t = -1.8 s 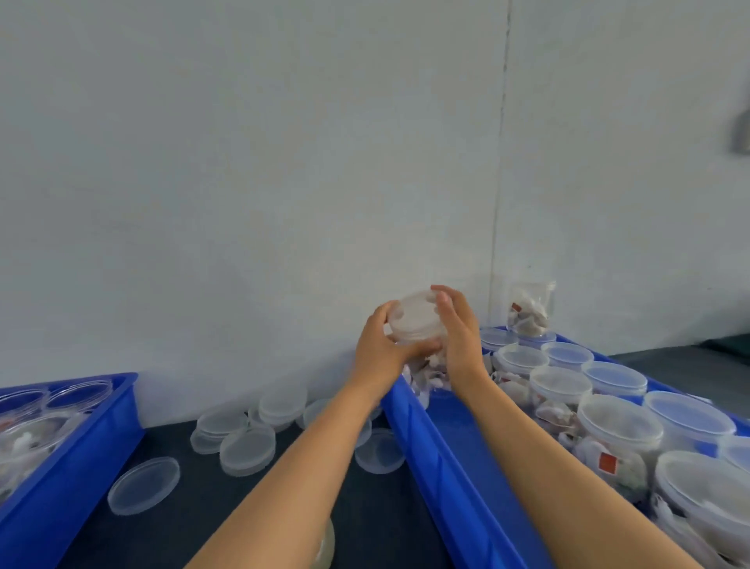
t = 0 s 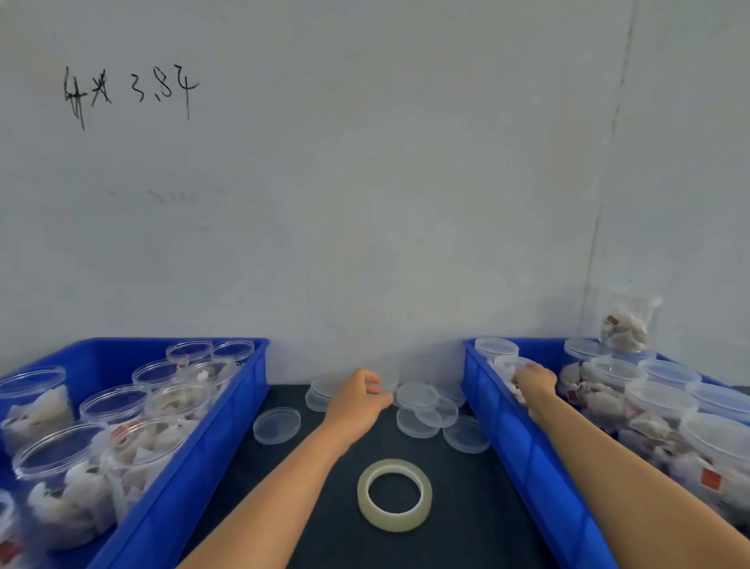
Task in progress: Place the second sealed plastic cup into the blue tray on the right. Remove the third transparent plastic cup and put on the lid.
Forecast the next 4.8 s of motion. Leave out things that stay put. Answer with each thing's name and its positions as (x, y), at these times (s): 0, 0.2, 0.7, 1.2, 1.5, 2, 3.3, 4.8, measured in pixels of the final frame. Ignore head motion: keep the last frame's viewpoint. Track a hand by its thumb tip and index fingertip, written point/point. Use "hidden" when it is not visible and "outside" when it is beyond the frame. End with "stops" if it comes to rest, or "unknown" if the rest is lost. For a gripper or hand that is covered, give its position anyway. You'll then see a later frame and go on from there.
labelled clear plastic cup of tea bags: (143, 466) (143, 466) (143, 466) (132, 484) (135, 465) (147, 444) (311, 464) (298, 447)
left hand: (389, 392)/(379, 378) (402, 390)/(392, 377) (335, 388)/(326, 374) (133, 464)/(130, 429) (150, 467)/(124, 407) (165, 462)/(116, 391) (328, 471)/(295, 418) (316, 472)/(278, 451)
right hand: (516, 385)/(517, 377) (506, 369)/(521, 352) (358, 380)/(357, 355) (163, 452)/(154, 430) (123, 466)/(159, 405) (133, 466)/(179, 388) (315, 465)/(339, 417) (339, 423)/(370, 375)

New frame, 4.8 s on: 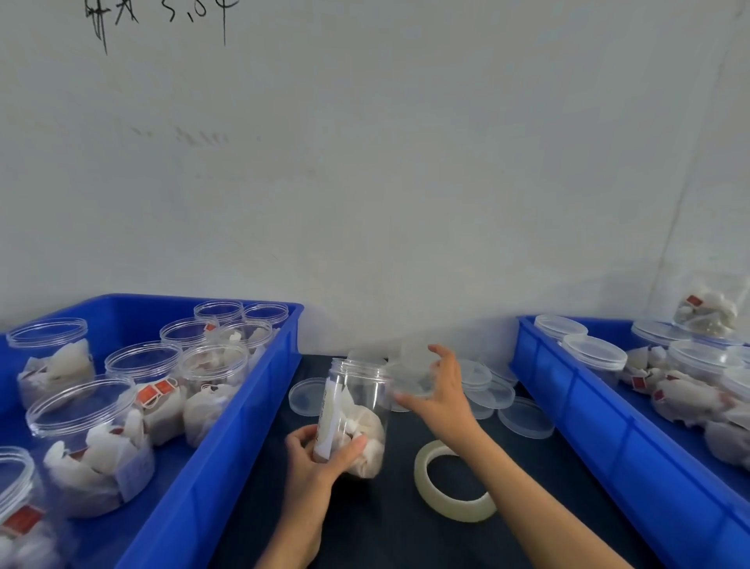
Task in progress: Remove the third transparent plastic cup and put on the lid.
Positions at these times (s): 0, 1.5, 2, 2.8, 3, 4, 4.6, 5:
labelled clear plastic cup of tea bags: (354, 419) (388, 465) (402, 459) (409, 460) (411, 460) (403, 456) (419, 454) (415, 463)
translucent round plastic lid: (411, 377) (443, 434) (450, 441) (458, 436) (458, 439) (456, 435) (467, 440) (461, 439)
left hand: (377, 448)/(327, 422) (378, 446)/(392, 449) (406, 479)/(369, 404) (414, 474)/(380, 426) (410, 477)/(379, 425) (395, 456)/(376, 421) (430, 493)/(386, 418) (418, 478)/(385, 426)
right hand: (392, 396)/(426, 346) (438, 429)/(427, 387) (447, 412)/(435, 384) (459, 408)/(437, 384) (456, 411)/(439, 386) (460, 413)/(436, 386) (464, 404)/(426, 405) (465, 409)/(433, 398)

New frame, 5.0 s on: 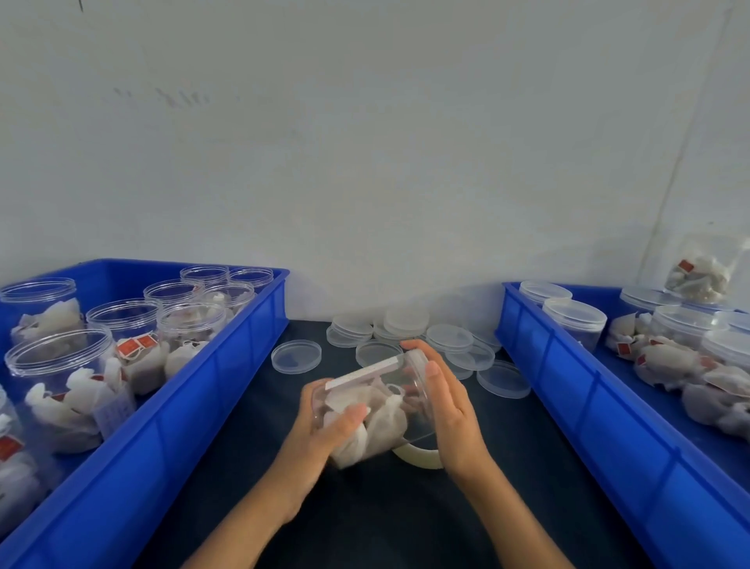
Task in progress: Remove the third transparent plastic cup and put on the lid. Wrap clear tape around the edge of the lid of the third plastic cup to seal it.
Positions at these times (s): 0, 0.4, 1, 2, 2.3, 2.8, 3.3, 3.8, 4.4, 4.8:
labelled clear plastic cup of tea bags: (371, 407) (377, 407) (363, 402) (364, 396) (342, 392) stops
translucent round plastic lid: (422, 388) (431, 394) (413, 378) (384, 360) (341, 356) stops
roll of clear tape: (421, 445) (421, 445) (421, 445) (421, 445) (422, 428) (427, 404) (415, 415) (413, 418) (412, 426) (417, 424)
left hand: (370, 419)/(351, 376) (379, 432)/(350, 370) (357, 401)/(352, 376) (383, 451)/(346, 377) (373, 434)/(320, 402) (397, 431)/(399, 418) (392, 432)/(393, 413) (384, 428)/(380, 429) (386, 439)/(384, 428) (389, 429)/(385, 411)
right hand: (425, 358)/(397, 350) (419, 350)/(407, 323) (406, 360)/(395, 339) (404, 358)/(404, 338) (382, 432)/(399, 418) (412, 434)/(400, 421) (389, 446)/(381, 426) (382, 453)/(379, 438) (385, 443)/(393, 444) (391, 430)/(392, 393)

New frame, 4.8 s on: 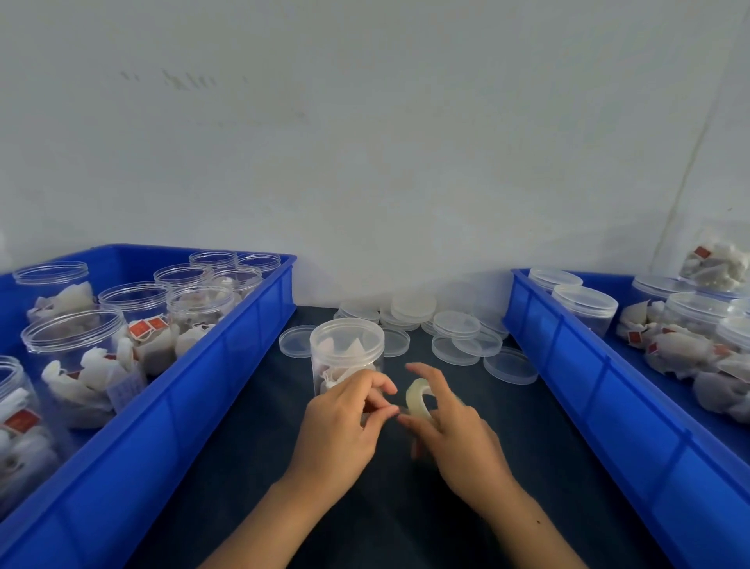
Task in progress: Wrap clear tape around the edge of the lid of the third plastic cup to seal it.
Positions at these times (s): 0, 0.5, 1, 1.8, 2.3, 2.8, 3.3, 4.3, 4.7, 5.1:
labelled clear plastic cup of tea bags: (347, 364) (349, 380) (382, 403) (388, 406) (377, 412) (342, 412) (346, 419) (354, 399) (338, 406) (343, 411)
translucent round plastic lid: (347, 339) (347, 340) (386, 348) (396, 355) (381, 362) (353, 354) (364, 361) (364, 352) (353, 350) (360, 358)
roll of clear tape: (423, 405) (424, 388) (448, 377) (460, 388) (447, 399) (409, 405) (437, 374) (420, 393) stops
left hand: (395, 410)/(391, 392) (382, 403)/(322, 333) (409, 413)/(366, 334) (416, 425)/(374, 337) (423, 407)/(361, 345) (378, 375)/(337, 343) (373, 378)/(352, 349) (402, 388)/(347, 325) (375, 376)/(344, 343) (369, 391)/(357, 349)
right hand: (397, 411)/(398, 375) (411, 388)/(409, 409) (425, 372)/(427, 391) (423, 371)/(430, 390) (407, 381)/(417, 397) (405, 382)/(411, 387) (413, 366)/(440, 409) (386, 389)/(422, 431) (394, 386)/(443, 425) (401, 379)/(439, 416)

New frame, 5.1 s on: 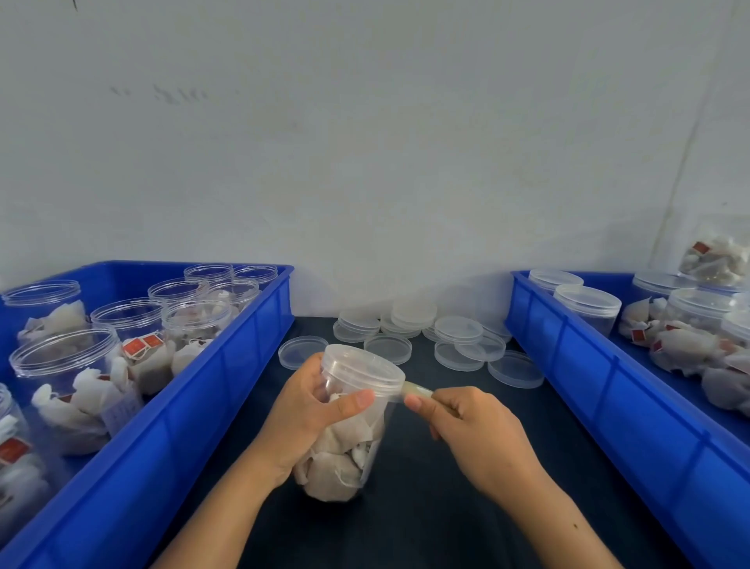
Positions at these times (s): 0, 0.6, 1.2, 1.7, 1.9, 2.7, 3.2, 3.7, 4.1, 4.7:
roll of clear tape: (427, 398) (435, 414) (411, 414) (432, 393) (441, 390) (426, 396) (431, 397) (433, 392) (431, 397) (426, 403)
left hand: (375, 404)/(360, 359) (368, 390)/(351, 358) (396, 397)/(345, 347) (375, 400)/(345, 358) (375, 403)/(345, 356) (361, 376)/(362, 354) (398, 397)/(343, 350) (379, 397)/(354, 355) (383, 414)/(368, 359) (369, 377)/(355, 352)
right hand: (407, 389)/(447, 426) (400, 391)/(445, 435) (394, 397)/(412, 441) (416, 387)/(441, 428) (418, 384)/(447, 424) (402, 388)/(439, 435) (394, 400)/(430, 445) (401, 395)/(454, 432) (405, 402)/(442, 430) (408, 399)/(439, 446)

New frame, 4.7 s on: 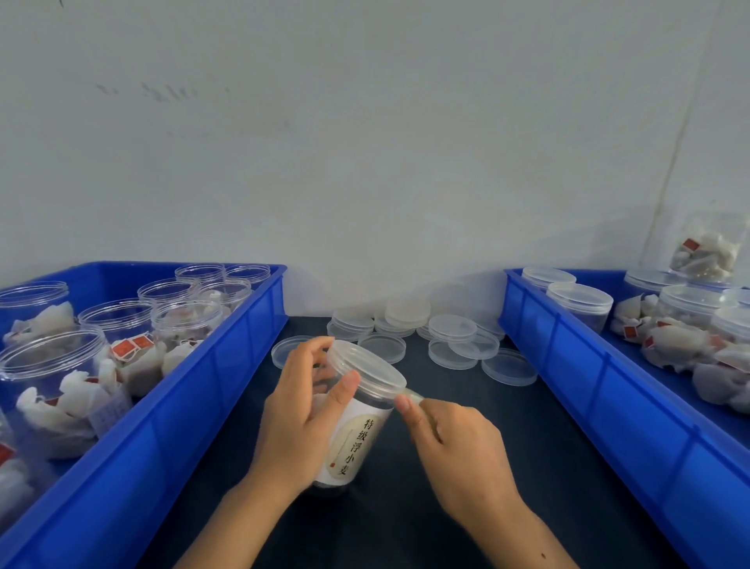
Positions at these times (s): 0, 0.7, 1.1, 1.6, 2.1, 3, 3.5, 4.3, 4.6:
labelled clear plastic cup of tea bags: (353, 419) (344, 415) (337, 417) (342, 423) (351, 409) (336, 421) (341, 420) (338, 410) (334, 413)
translucent round plastic lid: (367, 367) (355, 364) (352, 364) (359, 373) (365, 366) (350, 374) (357, 375) (346, 365) (342, 366)
roll of clear tape: (418, 401) (405, 405) (423, 393) (418, 395) (416, 410) (432, 390) (415, 395) (402, 404) (424, 387)
left hand: (360, 376)/(347, 351) (382, 397)/(342, 353) (370, 398)/(342, 356) (364, 409)/(341, 354) (381, 404)/(348, 339) (369, 417)/(339, 350) (368, 415)/(352, 350) (378, 414)/(337, 346) (363, 415)/(340, 351)
right hand: (399, 398)/(432, 445) (398, 406)/(416, 432) (408, 388)/(435, 416) (399, 398)/(425, 430) (388, 401)/(416, 438) (398, 395)/(437, 428) (391, 393)/(426, 428) (382, 401)/(418, 435) (390, 393)/(430, 424)

